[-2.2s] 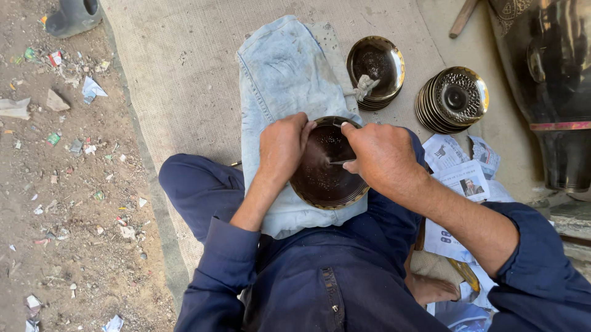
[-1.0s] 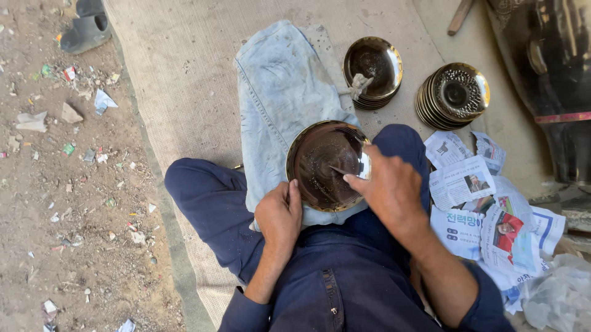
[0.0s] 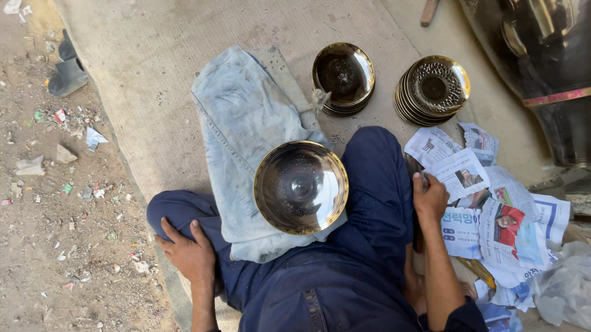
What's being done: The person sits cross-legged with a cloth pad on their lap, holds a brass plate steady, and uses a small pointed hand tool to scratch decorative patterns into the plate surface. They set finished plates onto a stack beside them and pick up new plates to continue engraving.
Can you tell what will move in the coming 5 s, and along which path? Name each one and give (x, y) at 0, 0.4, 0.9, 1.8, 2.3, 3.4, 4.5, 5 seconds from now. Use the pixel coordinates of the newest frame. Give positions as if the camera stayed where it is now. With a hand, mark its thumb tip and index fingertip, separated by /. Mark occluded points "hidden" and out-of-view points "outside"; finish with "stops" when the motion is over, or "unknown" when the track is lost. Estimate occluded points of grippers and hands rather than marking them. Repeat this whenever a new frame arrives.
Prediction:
plain dark brass plate: (301, 187) (301, 187) (300, 183) (257, 113) stops
engraved patterned brass plate: (439, 86) (438, 85) (450, 108) (291, 191) stops
pointed metal divider tool: (423, 179) hidden hidden hidden (412, 176) (412, 171) (309, 196) (307, 197)
left hand: (195, 223)/(161, 220) (195, 222)/(163, 220) (263, 191)/(257, 199) (183, 212)/(165, 208) (216, 231)/(178, 225) (274, 208)/(231, 188) (307, 192)/(250, 166) (307, 193)/(250, 166)
right hand: (416, 172)/(429, 169) (448, 96)/(450, 98) (479, 115)/(482, 108) (403, 155)/(404, 147) (408, 193)/(422, 180) (412, 159)/(414, 147) (318, 212)/(301, 173) (316, 213)/(298, 177)

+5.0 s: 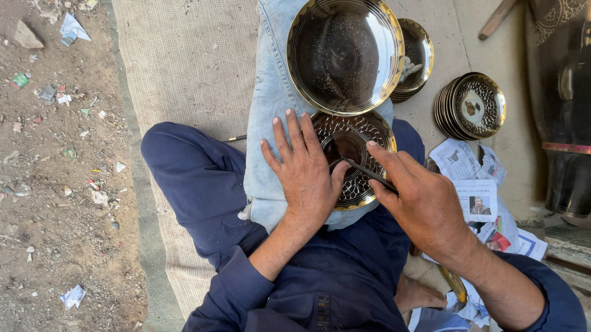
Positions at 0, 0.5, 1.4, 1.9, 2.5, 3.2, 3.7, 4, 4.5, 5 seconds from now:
plain dark brass plate: (345, 55) (346, 55) (358, 55) stops
pointed metal divider tool: (369, 169) (358, 160) (356, 159) (354, 159) (353, 159) (353, 159) hidden hidden hidden (348, 157)
left hand: (348, 166)/(302, 116) (314, 80)/(294, 90) (356, 181)/(355, 170) (325, 163)/(337, 113) (363, 170)/(359, 160) (301, 164)/(299, 112) (373, 184)/(368, 159) (368, 167)/(364, 158) (354, 183)/(354, 124) (307, 175)/(290, 139)
right hand: (372, 189)/(370, 144) (359, 168)/(356, 133) (336, 175)/(363, 180) (350, 156)/(356, 143) (360, 168)/(362, 165) (350, 148)/(356, 140) (360, 171)/(365, 166) (365, 169)/(367, 166) (356, 157)/(360, 152) (343, 149)/(352, 137)

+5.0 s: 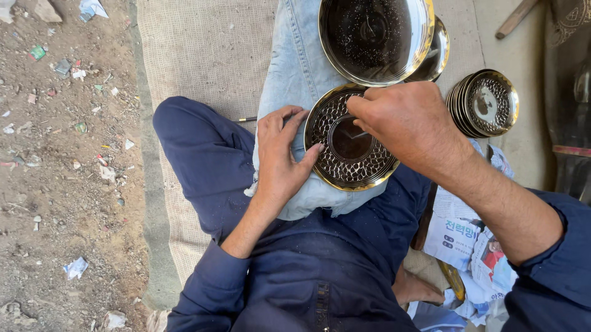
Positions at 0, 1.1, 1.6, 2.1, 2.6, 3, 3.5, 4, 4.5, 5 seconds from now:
plain dark brass plate: (377, 30) (377, 30) (377, 30) (377, 30) (377, 30) (377, 30) (377, 30) (377, 30) (385, 7) (429, 119)
engraved patterned brass plate: (353, 137) (352, 139) (351, 140) (354, 142) (353, 143) (352, 141) (348, 142) (464, 132) (499, 100) (501, 99)
pointed metal divider tool: (361, 132) (360, 134) (373, 134) (374, 135) (375, 143) (377, 151) (422, 162) (509, 171) (502, 151) (469, 174)
left hand: (319, 150)/(306, 113) (323, 150)/(309, 105) (321, 139)/(313, 106) (321, 138)/(313, 108) (322, 140)/(314, 112) (322, 140)/(313, 111) (326, 138)/(318, 123) (367, 166)/(365, 139) (339, 40)/(328, 39) (365, 96)/(383, 76)
right hand: (356, 124)/(366, 112) (360, 131)/(375, 122) (379, 149)/(366, 119) (381, 143)/(372, 111) (378, 153)/(389, 125) (374, 161)/(401, 156) (405, 164)/(402, 163) (495, 156)/(494, 152) (506, 125)/(493, 135) (456, 169)/(455, 172)

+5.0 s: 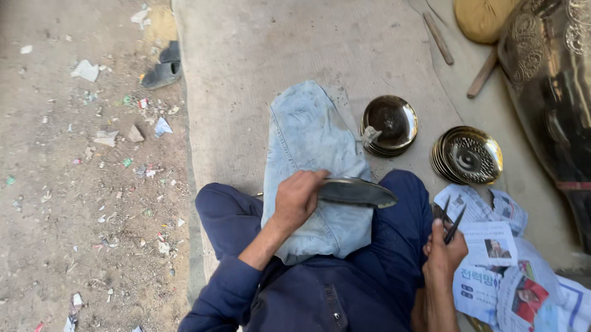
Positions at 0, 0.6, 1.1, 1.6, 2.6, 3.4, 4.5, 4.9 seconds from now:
plain dark brass plate: (356, 193) (339, 188) (340, 187) (339, 187) (328, 184) (333, 192) (323, 190) (229, 148)
pointed metal divider tool: (451, 224) (350, 193) (349, 191) (351, 190) (350, 195) (327, 193) (385, 207) (413, 225)
left hand: (318, 182)/(325, 170) (340, 196)/(305, 158) (340, 196)/(307, 157) (330, 190)/(307, 158) (303, 168)/(307, 166) (301, 176)/(305, 172) (288, 168)/(288, 165) (232, 158)/(227, 164)
right hand: (437, 221)/(440, 224) (353, 208)/(353, 182) (351, 205)/(351, 179) (356, 205)/(353, 176) (348, 202)/(368, 200) (352, 211)/(350, 199) (394, 202)/(395, 192) (423, 223)/(411, 224)

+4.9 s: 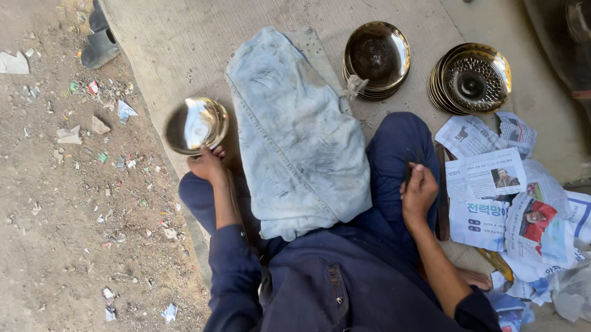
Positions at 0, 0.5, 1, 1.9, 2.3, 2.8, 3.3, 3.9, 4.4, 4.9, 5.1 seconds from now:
plain dark brass plate: (196, 126) (214, 122) stops
plain dark brass plate: (378, 56) (378, 56) (387, 49) (326, 152) (322, 156) (321, 157) (323, 157) (319, 161) (317, 160) (312, 164) (311, 164)
pointed metal divider tool: (409, 171) (405, 163) (423, 170) (411, 163) (344, 165) (330, 162) (329, 163) (327, 164) (325, 156) (323, 160) (322, 161)
left hand: (202, 139)/(199, 146) (320, 66)/(317, 40) (361, 37)/(350, 37) (284, 136)/(281, 139) (326, 167)/(279, 131) (323, 166)/(278, 129) (326, 165)/(281, 130) (318, 168)/(280, 134) (298, 126)/(288, 134) (288, 145)/(277, 151) (300, 122)/(288, 126)
right hand: (419, 167)/(407, 169) (412, 160)/(403, 162) (435, 160)/(419, 160) (408, 159)/(407, 156) (352, 179)/(351, 151) (340, 179)/(335, 150) (340, 180)/(334, 151) (338, 179)/(325, 148) (332, 163)/(324, 142) (331, 170)/(331, 151) (329, 168)/(330, 150)

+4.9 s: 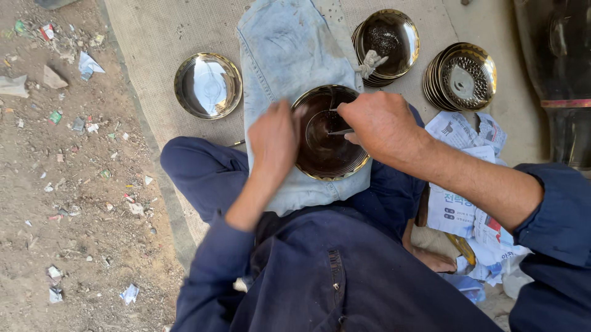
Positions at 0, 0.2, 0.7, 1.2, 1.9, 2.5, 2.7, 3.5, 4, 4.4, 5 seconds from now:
plain dark brass plate: (330, 132) (328, 133) (330, 137) (331, 140) (334, 142) (186, 81) (207, 83) stops
plain dark brass plate: (388, 43) (388, 43) (388, 43) (388, 43) (388, 43) (388, 43) (388, 43) (426, 81) (333, 128) stops
pointed metal divider tool: (342, 129) (341, 130) (341, 136) (344, 137) (351, 144) (428, 145) (424, 92) (481, 100) (415, 114) (359, 133) (353, 132)
left hand: (305, 110)/(290, 116) (319, 87)/(305, 91) (313, 113)/(298, 111) (296, 159)/(290, 169) (297, 160)/(293, 176) (182, 105)/(200, 115) (205, 95)/(213, 109) (231, 147)/(233, 141) (330, 148)/(292, 104) (321, 123)/(293, 86) (335, 137)/(293, 93)
right hand: (349, 140)/(352, 120) (347, 137)/(351, 119) (349, 143)/(353, 126) (350, 147)/(351, 125) (351, 154)/(357, 128) (417, 132)/(417, 142) (420, 78)/(414, 86) (466, 93)/(471, 89) (392, 126)/(413, 101) (365, 149)/(364, 116) (358, 151)/(354, 118)

